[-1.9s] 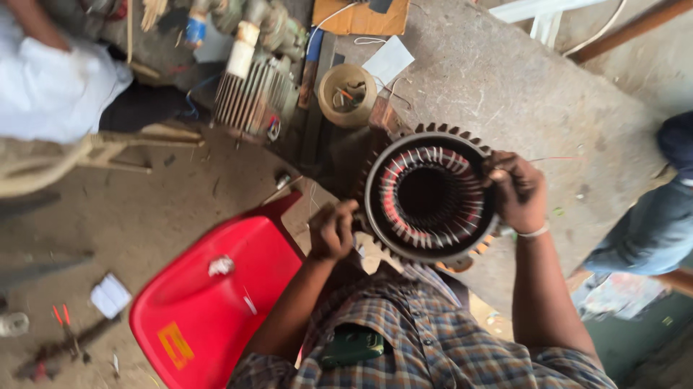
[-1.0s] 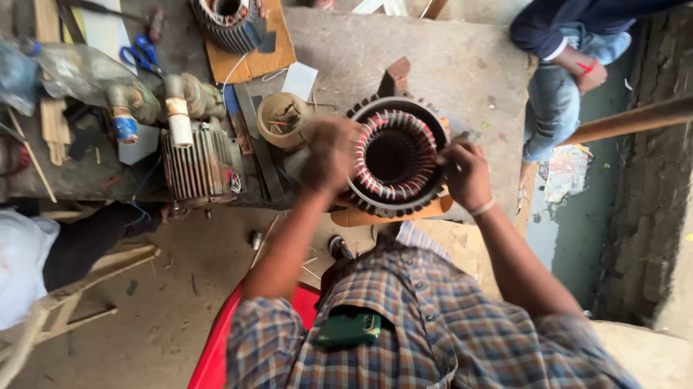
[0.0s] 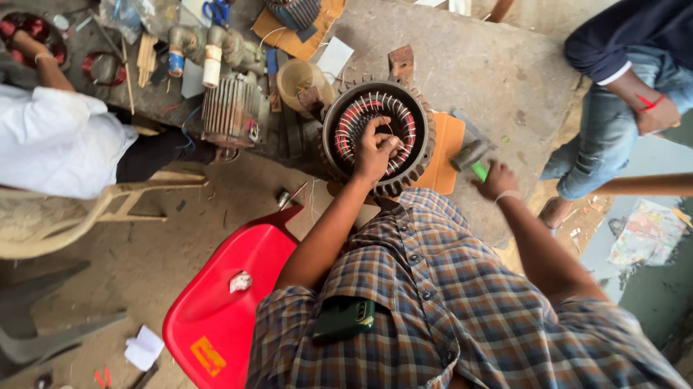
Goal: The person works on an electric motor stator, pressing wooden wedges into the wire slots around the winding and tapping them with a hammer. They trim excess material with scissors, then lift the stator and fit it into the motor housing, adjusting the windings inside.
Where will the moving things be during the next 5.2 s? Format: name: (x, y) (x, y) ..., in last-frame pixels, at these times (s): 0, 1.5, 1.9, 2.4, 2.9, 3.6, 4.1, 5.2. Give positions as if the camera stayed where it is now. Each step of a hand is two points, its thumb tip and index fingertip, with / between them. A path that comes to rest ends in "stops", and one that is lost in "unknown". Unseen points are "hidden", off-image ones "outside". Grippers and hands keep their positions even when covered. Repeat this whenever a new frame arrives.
mallet with green handle: (473, 160) (448, 168) (468, 162) (497, 151) (457, 158) hidden hidden hidden
left hand: (396, 137)/(390, 120) (426, 138)/(416, 130) (419, 128)/(409, 124) (405, 142)/(402, 127) (406, 158)/(410, 157) (397, 148)/(399, 150) (375, 145)/(370, 149) (424, 150)/(421, 146)
right hand: (461, 170)/(488, 142) (469, 185)/(475, 174) (455, 173)/(467, 161) (492, 157)/(506, 157) (449, 151)/(450, 139) (431, 156)/(430, 151) (433, 166)/(429, 162) (432, 148)/(433, 147)

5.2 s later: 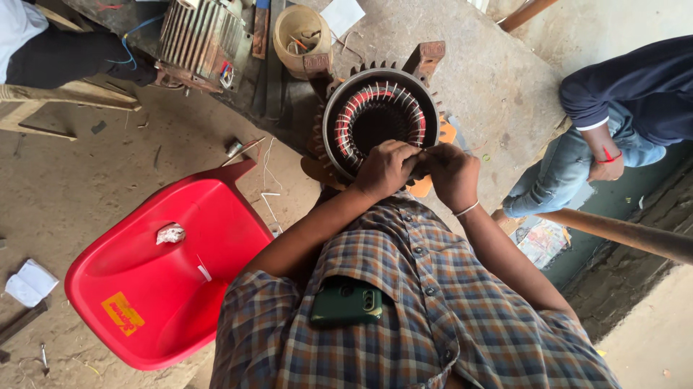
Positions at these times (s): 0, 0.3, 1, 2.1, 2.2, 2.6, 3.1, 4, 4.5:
right hand: (426, 155)/(426, 155) (433, 149)/(449, 124) (445, 134)/(438, 138) (453, 145)/(450, 151) (453, 145)/(449, 152) (461, 139)/(459, 145) (463, 155)/(477, 132) (443, 165)/(438, 162) (421, 167)/(422, 163)

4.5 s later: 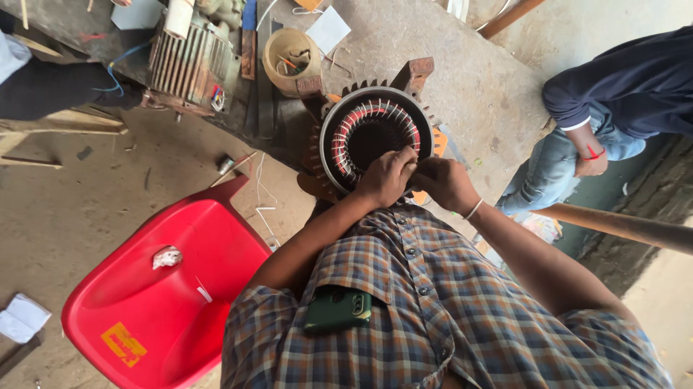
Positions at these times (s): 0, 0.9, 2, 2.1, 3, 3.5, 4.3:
left hand: (415, 163)/(413, 160) (411, 171)/(414, 158) (410, 183)/(406, 161) (416, 180)/(409, 162) (404, 150)/(392, 152) (399, 150)/(389, 151) (402, 157)/(401, 150)
right hand: (415, 178)/(416, 173) (423, 163)/(416, 163) (424, 164)/(415, 163) (424, 161)/(415, 164) (425, 176)/(409, 165) (424, 173)/(414, 165) (412, 162)/(412, 148)

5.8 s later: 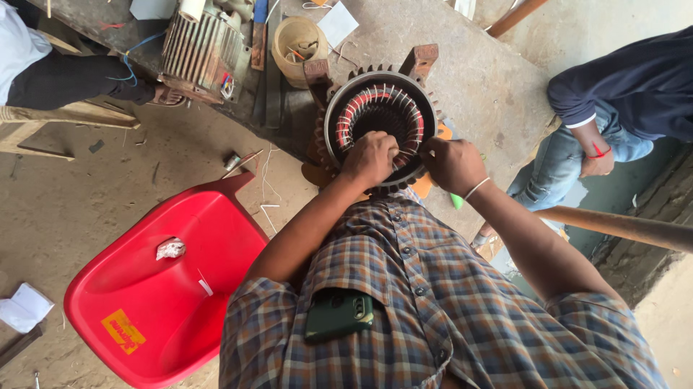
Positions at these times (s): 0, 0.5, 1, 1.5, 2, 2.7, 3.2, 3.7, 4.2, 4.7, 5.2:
left hand: (394, 150)/(392, 154) (400, 151)/(396, 151) (395, 164)/(391, 163) (405, 176)/(402, 175) (402, 178)/(426, 170) (391, 159)/(398, 140) (398, 165)/(404, 159) (400, 172)/(412, 161) (405, 165)/(414, 164) (402, 166)/(404, 165) (395, 166)/(400, 162)
right hand: (423, 154)/(424, 152) (422, 157)/(424, 155) (419, 186)/(424, 184) (406, 185)/(403, 183) (400, 190)/(403, 192) (388, 167)/(390, 167) (393, 178)/(395, 182) (397, 185)/(400, 185) (386, 184)/(390, 185) (399, 187)/(405, 178) (402, 175)/(403, 166)

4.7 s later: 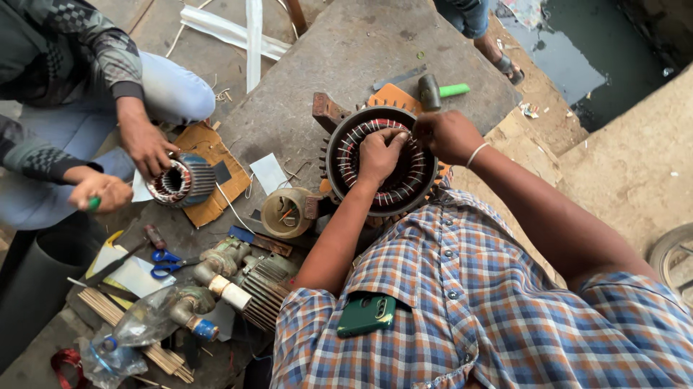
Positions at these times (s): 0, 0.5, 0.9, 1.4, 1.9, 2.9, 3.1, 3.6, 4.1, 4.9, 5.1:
left hand: (404, 135)/(403, 133) (403, 143)/(400, 136) (392, 147)/(388, 138) (366, 158)/(363, 155) (371, 167)/(372, 158) (369, 154)/(365, 153) (368, 157)/(362, 157) (371, 177)/(366, 170) (342, 288)/(339, 285) (220, 379)/(215, 379) (185, 371)/(177, 372)
right hand: (425, 142)/(418, 134) (412, 137)/(403, 134) (400, 145)/(396, 142) (390, 154)/(387, 151) (386, 159)/(382, 156) (384, 153)/(385, 143) (384, 152)/(388, 138) (463, 140)/(461, 137) (461, 124)/(468, 128) (456, 217)/(462, 215) (460, 206)/(466, 206)

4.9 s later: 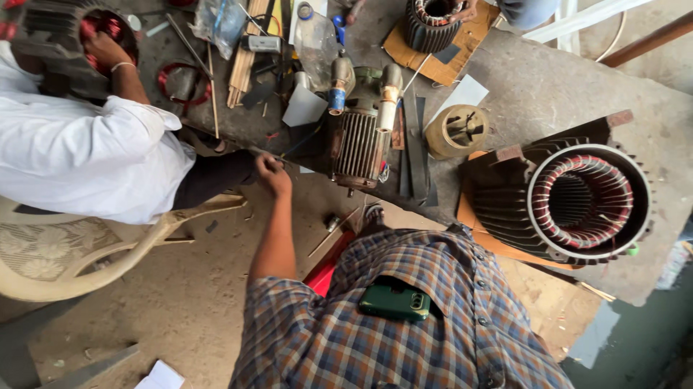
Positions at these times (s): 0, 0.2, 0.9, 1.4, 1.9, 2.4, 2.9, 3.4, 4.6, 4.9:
blue-handled scissors: (340, 32) (340, 32) (340, 32) (331, 45) (324, 64) (310, 102) (616, 315) (632, 369) (642, 279) (623, 258)
left hand: (268, 146)/(266, 142) (266, 108)/(262, 100) (312, 41)/(336, 39) (330, 61)/(343, 54) outside (286, 71)/(284, 55) (631, 298)/(620, 299) (601, 226)/(588, 210) (565, 210)/(556, 210) (561, 211)/(553, 210)
right hand: (522, 314)/(520, 318) (534, 314)/(531, 318) (456, 284)/(453, 291) (444, 293)/(442, 301) (456, 316)/(455, 324) (504, 298)/(500, 295) (554, 320)/(548, 293) (615, 387)/(598, 365) (645, 284)/(608, 295) (623, 263)/(595, 278)

